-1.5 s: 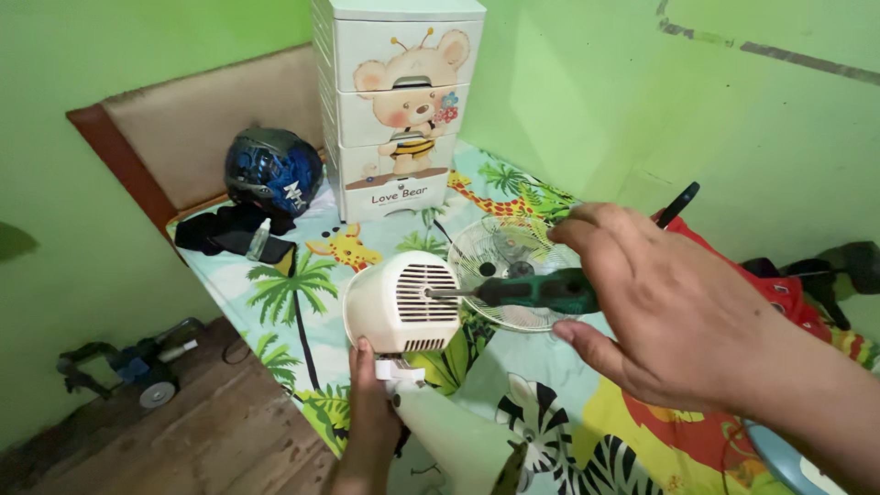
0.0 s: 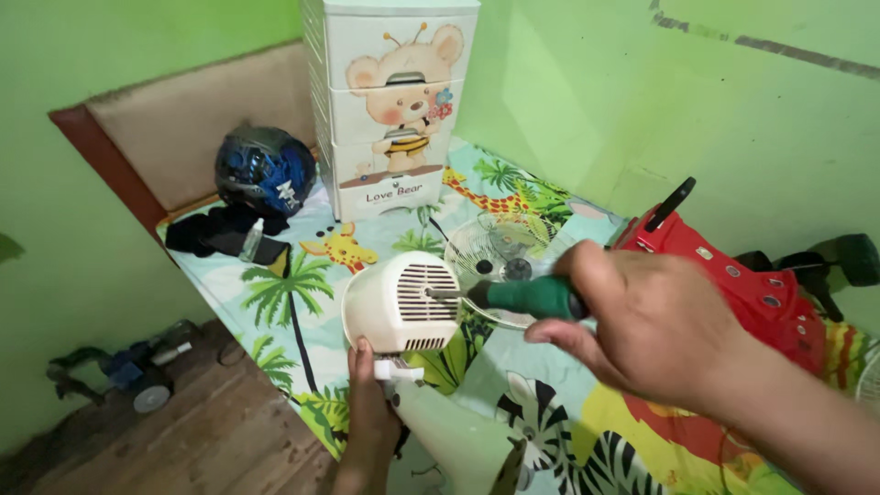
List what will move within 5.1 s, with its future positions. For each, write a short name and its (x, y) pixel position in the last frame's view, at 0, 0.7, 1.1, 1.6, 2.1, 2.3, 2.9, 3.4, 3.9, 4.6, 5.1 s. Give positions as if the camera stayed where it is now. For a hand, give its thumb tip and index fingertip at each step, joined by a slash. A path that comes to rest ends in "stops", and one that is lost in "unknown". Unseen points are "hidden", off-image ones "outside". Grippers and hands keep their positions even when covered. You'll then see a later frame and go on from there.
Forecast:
green-handled screwdriver: (523, 296) (582, 412) (567, 449) hidden hidden hidden hidden hidden hidden hidden hidden
cream fan motor with stand: (401, 305) (392, 313) (399, 308) (421, 271) (502, 309) (525, 343) (568, 363) (557, 358) (563, 353) (574, 364) (584, 363)
white wire fan grille: (506, 267) (506, 267) (506, 267) (506, 267) (506, 267) (506, 267) (506, 267) (506, 267) (524, 276) (530, 274) (517, 276)
white plastic ring nut: hidden (496, 291) (496, 291) (496, 291) (496, 291) (496, 291) (496, 291) (496, 291) (496, 291) (515, 290) (511, 296)
left hand: (362, 342)/(374, 319) (352, 358)/(370, 349) (360, 345)/(372, 338) (413, 304)/(398, 295) (511, 354)/(499, 316) (533, 383)/(526, 351) (573, 400)/(571, 384) (532, 366)/(519, 363) (539, 366)/(521, 362) (557, 375)/(531, 363) (566, 372)/(542, 350)
right hand: (537, 326)/(593, 282) (600, 423)/(588, 434) (564, 411)/(573, 417) (443, 291)/(480, 273) (542, 343)/(518, 335) (558, 369)/(533, 361) (578, 374)/(570, 370) (571, 369)/(567, 369) (559, 334)/(551, 339) (581, 334)/(572, 340) (587, 342)/(579, 338)

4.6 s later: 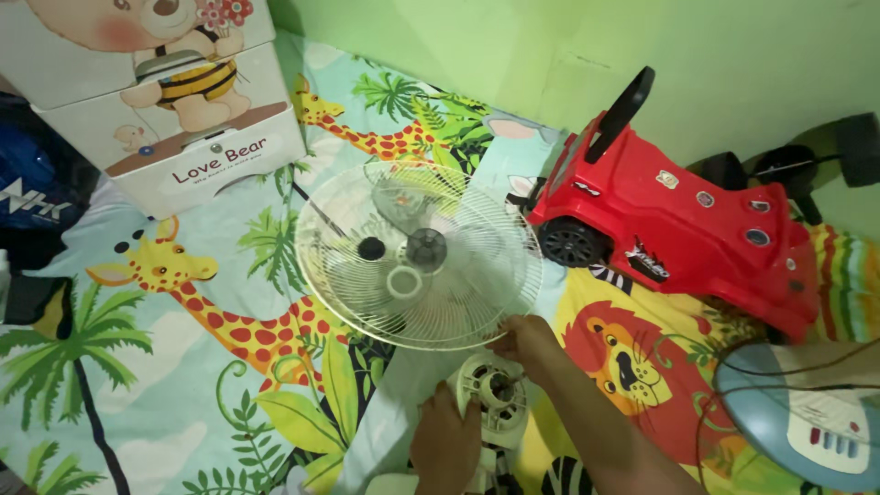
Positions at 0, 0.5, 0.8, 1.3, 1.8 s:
cream fan motor with stand: (491, 396) (501, 407) (519, 487) stops
white wire fan grille: (419, 256) (390, 273) (390, 285) (390, 368) (446, 373)
translucent fan blade with dark hub: (425, 249) (397, 254) (399, 268) (407, 354) (375, 359)
black round fan cap: (370, 249) (334, 267) (335, 272) (329, 341) hidden
white plastic ring nut: (403, 282) (388, 304) (382, 328) (403, 374) (424, 421)
left hand: (475, 400)/(440, 382) (484, 400)/(448, 372) (449, 392)/(421, 369) (440, 415)/(380, 325) (392, 403)/(346, 337)
right hand: (508, 320)/(498, 327) (513, 340)/(504, 331) (507, 358)/(494, 348) (522, 478)/(509, 450) (555, 486)/(547, 459)

